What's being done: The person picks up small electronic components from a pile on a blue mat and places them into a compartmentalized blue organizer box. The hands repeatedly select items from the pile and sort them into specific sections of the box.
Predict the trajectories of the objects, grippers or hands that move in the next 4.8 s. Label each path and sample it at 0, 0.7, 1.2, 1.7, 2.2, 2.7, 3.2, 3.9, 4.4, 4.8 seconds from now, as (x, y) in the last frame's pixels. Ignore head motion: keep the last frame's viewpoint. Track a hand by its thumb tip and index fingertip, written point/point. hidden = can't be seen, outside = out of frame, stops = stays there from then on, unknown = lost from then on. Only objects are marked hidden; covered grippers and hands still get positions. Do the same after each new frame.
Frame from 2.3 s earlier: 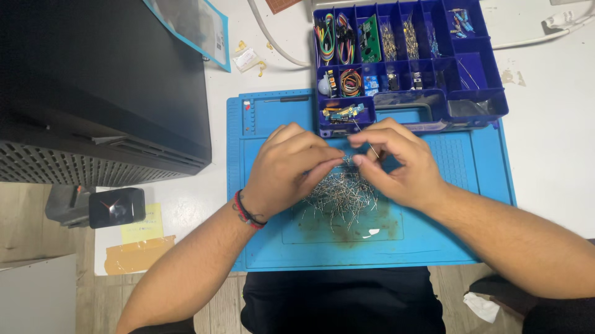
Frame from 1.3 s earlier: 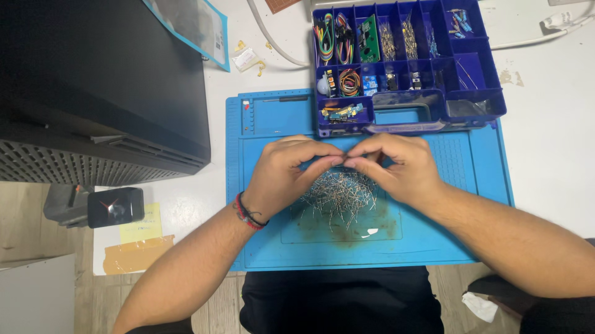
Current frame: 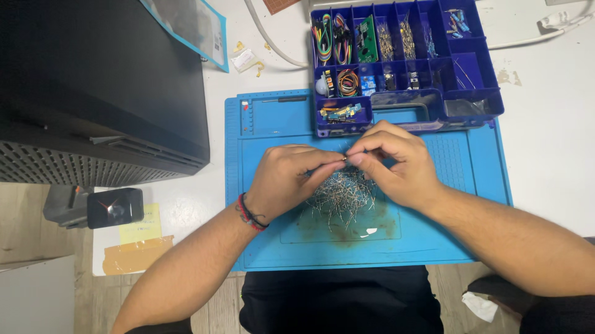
small resistor with wire leads: (346, 159) (419, 34) hidden hidden hidden hidden hidden hidden hidden hidden
small resistor with wire leads: hidden hidden hidden hidden hidden (297, 158) (316, 165) (349, 178) (348, 179) (349, 172)
left hand: (336, 164)/(348, 157) (342, 169)/(342, 166) (333, 165)/(339, 160) (307, 161)/(322, 161) (307, 168)/(313, 164) (286, 164)/(293, 155) (296, 165)/(293, 165) (348, 185)/(347, 179) (346, 187)/(349, 180) (345, 184)/(346, 175)
right hand: (352, 154)/(351, 156) (426, 17)/(430, 27) (418, 22)/(448, 34) (350, 228)/(328, 190) (331, 204)/(329, 180) (333, 196)/(330, 173) (332, 203)/(325, 163) (340, 197)/(343, 158) (337, 198)/(341, 168) (352, 170)/(352, 160)

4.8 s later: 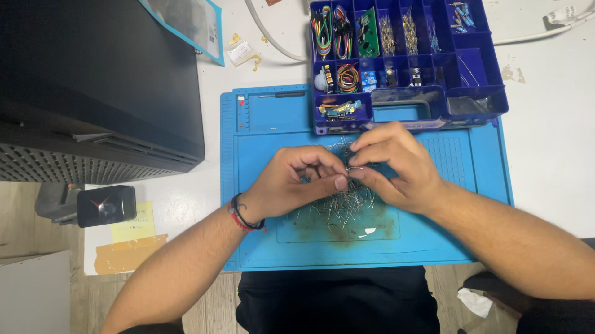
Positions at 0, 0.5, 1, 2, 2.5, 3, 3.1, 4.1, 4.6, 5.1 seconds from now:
small resistor with wire leads: (349, 171) (344, 163) (342, 163) (342, 164) (344, 169) (342, 163) (343, 163) (388, 101) hidden hidden
left hand: (344, 183)/(346, 174) (341, 173)/(340, 159) (338, 160)/(339, 159) (337, 161)/(341, 161) (340, 167)/(344, 166) (337, 162)/(335, 160) (339, 162)/(337, 162) (312, 127)/(310, 119) (273, 145)/(280, 150) (288, 163)/(295, 157)
right hand: (351, 169)/(352, 158) (357, 155)/(356, 155) (346, 168)/(352, 158) (352, 161)/(350, 160) (348, 168)/(350, 169) (355, 161)/(358, 161) (355, 159)/(357, 161) (394, 94)/(400, 95) (373, 51)/(378, 24) (344, 158)/(346, 153)

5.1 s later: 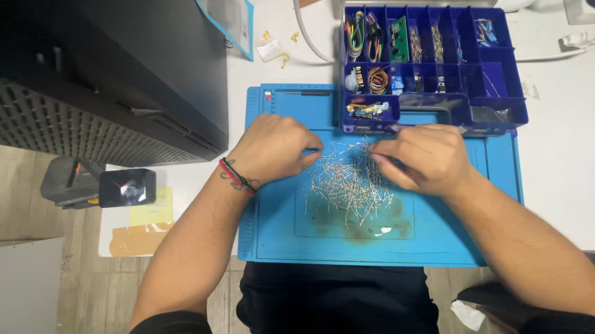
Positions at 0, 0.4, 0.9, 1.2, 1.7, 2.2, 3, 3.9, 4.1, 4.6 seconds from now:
small resistor with wire leads: hidden hidden (341, 152) (363, 161) (367, 157) (373, 156) (372, 163) (366, 144) (365, 142) (368, 158)
left hand: (312, 155)/(318, 150) (316, 158)/(316, 158) (334, 157)/(330, 157) (353, 164)/(359, 161) (360, 158)/(365, 156) (365, 158)/(372, 155) (366, 159)/(372, 159) (359, 147)/(359, 145) (355, 146)/(356, 143) (365, 161)/(371, 125)
right hand: (371, 154)/(373, 150) (373, 161)/(372, 159) (374, 160)/(369, 150) (371, 158)/(364, 138) (374, 155)/(373, 155) (374, 155)/(373, 152) (377, 159)/(374, 162) (408, 133)/(417, 134) (386, 147)/(385, 146) (365, 183)/(372, 157)

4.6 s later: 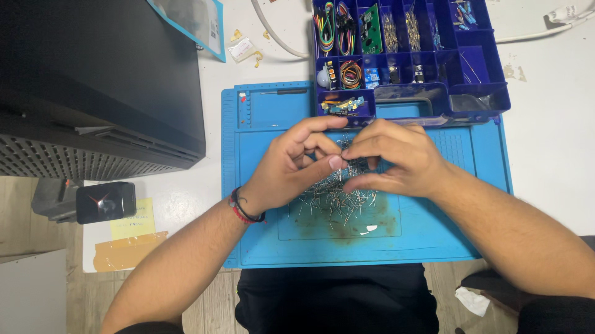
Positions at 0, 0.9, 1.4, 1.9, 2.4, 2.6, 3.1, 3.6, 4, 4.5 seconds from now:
small resistor with wire leads: (342, 158) (348, 159) (345, 163) (347, 169) (348, 171) (349, 167) (388, 98) (428, 27) (430, 29) hidden
left hand: (339, 161)/(343, 124) (343, 162)/(347, 155) (339, 165)/(343, 162) (345, 170)/(347, 171) (346, 172)/(344, 174) (343, 168)/(347, 168) (317, 127)/(313, 128) (337, 150)/(333, 148) (337, 157)/(335, 155) (335, 161)/(327, 160)
right hand: (341, 183)/(345, 156) (348, 155)/(347, 156) (348, 157)/(348, 159) (345, 167)/(350, 166) (347, 167)/(355, 170) (353, 164)/(359, 165) (392, 91)/(406, 95) (441, 41)/(446, 46) (433, 40)/(442, 46) (429, 34)/(441, 48)

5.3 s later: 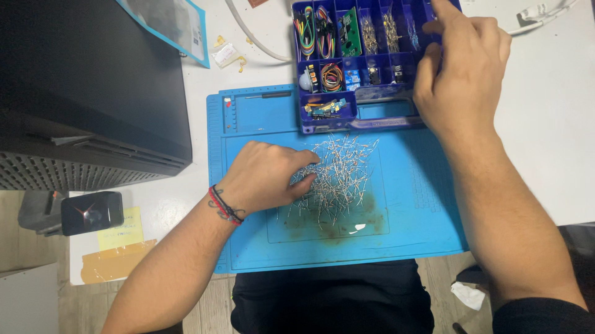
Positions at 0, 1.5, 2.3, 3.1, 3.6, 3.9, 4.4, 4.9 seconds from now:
left hand: (312, 176)/(314, 162) (312, 175)/(309, 176) (318, 170)/(322, 168) (321, 158)/(326, 156) (326, 159)/(332, 158) (326, 163)/(328, 163) (323, 158)/(328, 155) (324, 161)/(334, 158)
right hand: (437, 53)/outside (416, 82)/(386, 40) (334, 161)/(334, 163) (332, 155)/(332, 156) (334, 156)/(334, 161) (335, 155)/(344, 162) (343, 151)/(341, 142) (331, 155)/(333, 158)

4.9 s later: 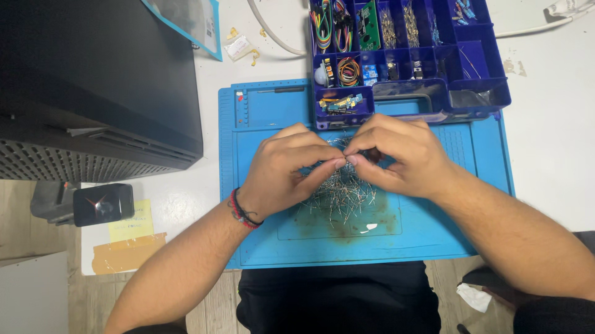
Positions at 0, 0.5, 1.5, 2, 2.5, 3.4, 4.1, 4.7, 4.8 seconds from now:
small resistor with wire leads: (346, 157) (345, 158) (346, 158) (345, 158) (344, 149) (340, 147) (341, 149) (422, 43) (437, 24)
left hand: (339, 159)/(349, 156) (341, 161)/(348, 158) (341, 162)/(349, 157) (340, 158)/(344, 156) (338, 153)/(341, 151) (333, 153)/(337, 146) (334, 154)/(339, 146) (330, 138)/(327, 137) (331, 140)/(330, 140)
right hand: (346, 153)/(348, 156) (345, 154)/(348, 157) (344, 152)/(349, 156) (345, 153)/(349, 156) (347, 156)/(346, 133) (338, 165)/(332, 122) (344, 153)/(336, 125) (427, 60)/(421, 66) (453, 25)/(453, 26)

